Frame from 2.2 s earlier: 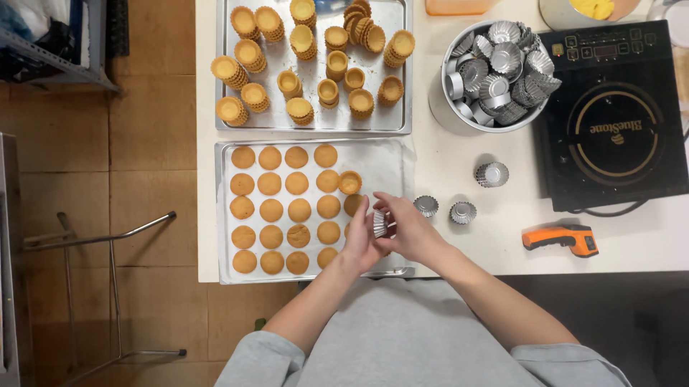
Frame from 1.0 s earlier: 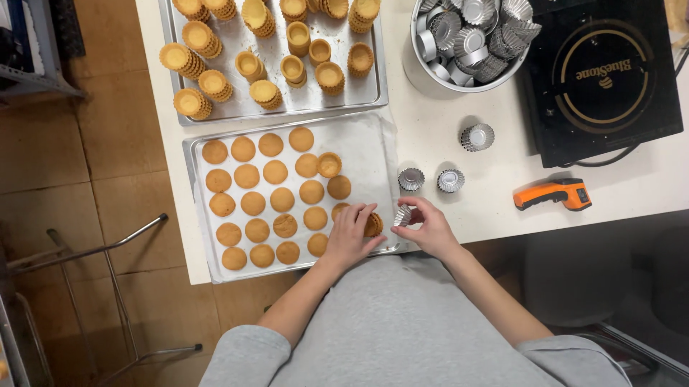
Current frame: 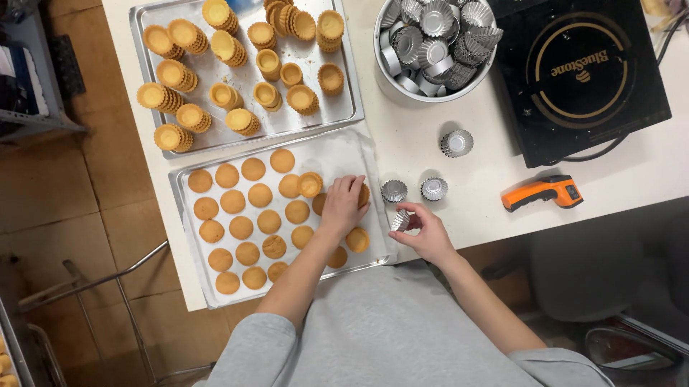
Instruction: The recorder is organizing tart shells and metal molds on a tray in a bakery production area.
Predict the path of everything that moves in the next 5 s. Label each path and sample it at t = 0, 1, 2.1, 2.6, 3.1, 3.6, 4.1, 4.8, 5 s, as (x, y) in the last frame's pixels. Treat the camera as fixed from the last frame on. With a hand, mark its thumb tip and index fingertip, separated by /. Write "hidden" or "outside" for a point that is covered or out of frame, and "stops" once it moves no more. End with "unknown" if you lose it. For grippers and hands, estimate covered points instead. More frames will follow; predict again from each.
fluted metal tart mold: (402, 220) (398, 195) (427, 192) (440, 151) (443, 145) stops
stack of dark tart shells: (362, 195) (361, 201) (343, 201) (343, 201) (335, 214) (328, 166) (318, 143) stops
stack of golden tart shells: (310, 184) (310, 184) (310, 184) (310, 184) (310, 184) (293, 190) (303, 173) (297, 151) (297, 151)
stack of golden tart shells: (357, 240) (357, 240) (357, 240) (357, 240) (357, 240) (357, 240) (357, 240) (342, 184) (326, 173)
left hand: (366, 206)/(362, 177) (370, 224)/(364, 192) (355, 228)/(350, 205) (342, 233)/(329, 214) (303, 225)/(272, 201) (307, 209)/(297, 168) (303, 188)/(315, 150) (248, 237)/(228, 218) (223, 266)/(193, 256)
right hand: (391, 235)/(397, 208) (398, 206)/(394, 178) (420, 201)/(425, 176) (434, 163)/(448, 131) (347, 229)/(329, 194) (338, 179)/(328, 154) (357, 226)/(371, 201) (344, 197)/(342, 160) (340, 211)/(345, 184)

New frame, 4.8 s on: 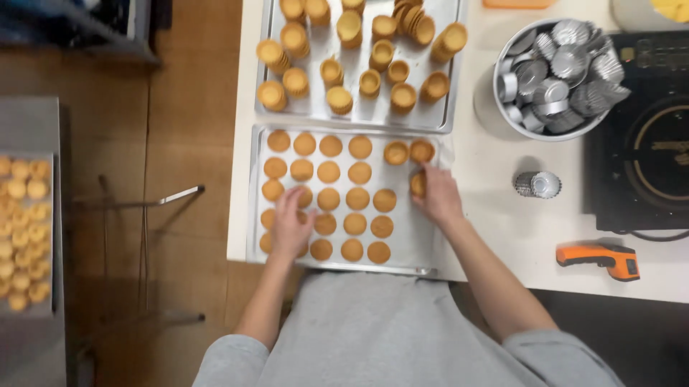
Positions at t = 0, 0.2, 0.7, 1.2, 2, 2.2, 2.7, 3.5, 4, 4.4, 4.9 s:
stack of golden tart shells: (419, 184) (413, 169) stops
round golden tart shell: (266, 243) (265, 240) (277, 241) (272, 214) (307, 215) (311, 215) (312, 222) (306, 239) (306, 229) (315, 220) hidden
round golden tart shell: (378, 253) (378, 253) (376, 246) (384, 214) (361, 214) (354, 219) (356, 240) (326, 240) (328, 234) (330, 225) (320, 215)
left hand: (314, 212)/(301, 189) (280, 234)/(254, 217) (280, 252)/(261, 225) (264, 224)/(257, 211) (300, 225)/(294, 206) (306, 226)/(299, 201) (306, 230)/(295, 210) (297, 250)/(294, 228) (301, 233)/(303, 220) (306, 215)/(311, 206) (315, 216)/(311, 193)
right hand: (413, 197)/(423, 161) (411, 210)/(426, 185) (367, 256)/(380, 238) (378, 218)/(391, 201) (348, 222)/(363, 204) (344, 222)/(361, 207) (351, 250)/(357, 226) (322, 250)/(328, 229) (321, 240)/(326, 226) (331, 224)/(329, 215) (325, 214)/(324, 199)

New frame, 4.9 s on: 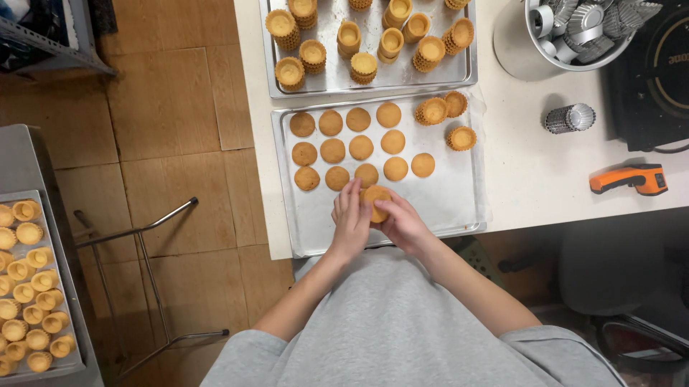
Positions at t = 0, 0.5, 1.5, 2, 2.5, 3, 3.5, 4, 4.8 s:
round golden tart shell: (376, 201) (383, 217) (405, 202) (401, 206) stops
round golden tart shell: (306, 178) (306, 178) (309, 179) (331, 177) (331, 178) (303, 157) (298, 128) (301, 124) (330, 125)
round golden tart shell: (422, 164) (422, 164) (422, 164) (413, 163) (383, 172) (381, 144) (374, 117) (372, 114) (343, 120)
left hand: (369, 203)/(357, 180) (397, 239)/(392, 192) (321, 195)/(300, 165) (339, 189)/(325, 154) (338, 190)/(325, 156) (312, 174)/(300, 140) (312, 150)/(292, 115) (311, 141)/(300, 110) (339, 144)/(331, 111)
right hand: (379, 199)/(370, 185) (397, 196)/(368, 205) (403, 203)/(409, 185) (413, 177)/(420, 151) (385, 186)/(391, 159) (383, 164)/(385, 134) (378, 142)/(382, 110) (374, 136)/(379, 108) (348, 143)/(345, 113)

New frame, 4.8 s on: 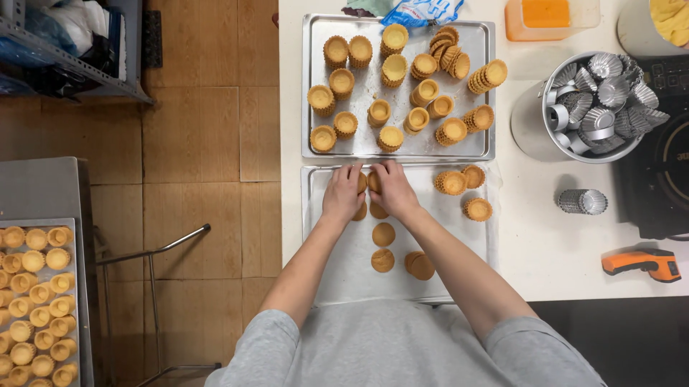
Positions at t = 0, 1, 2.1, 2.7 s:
round golden tart shell: (360, 183) (359, 207) (364, 221) (394, 260)
round golden tart shell: (375, 182) (374, 208) (390, 242) (455, 257)
left hand: (363, 195)/(359, 164) (356, 220)/(360, 191) (361, 235)/(363, 211) (385, 271)/(398, 249)
right hand: (372, 195)/(372, 167) (381, 221)/(370, 194) (388, 256)/(386, 234) (446, 268)/(452, 249)

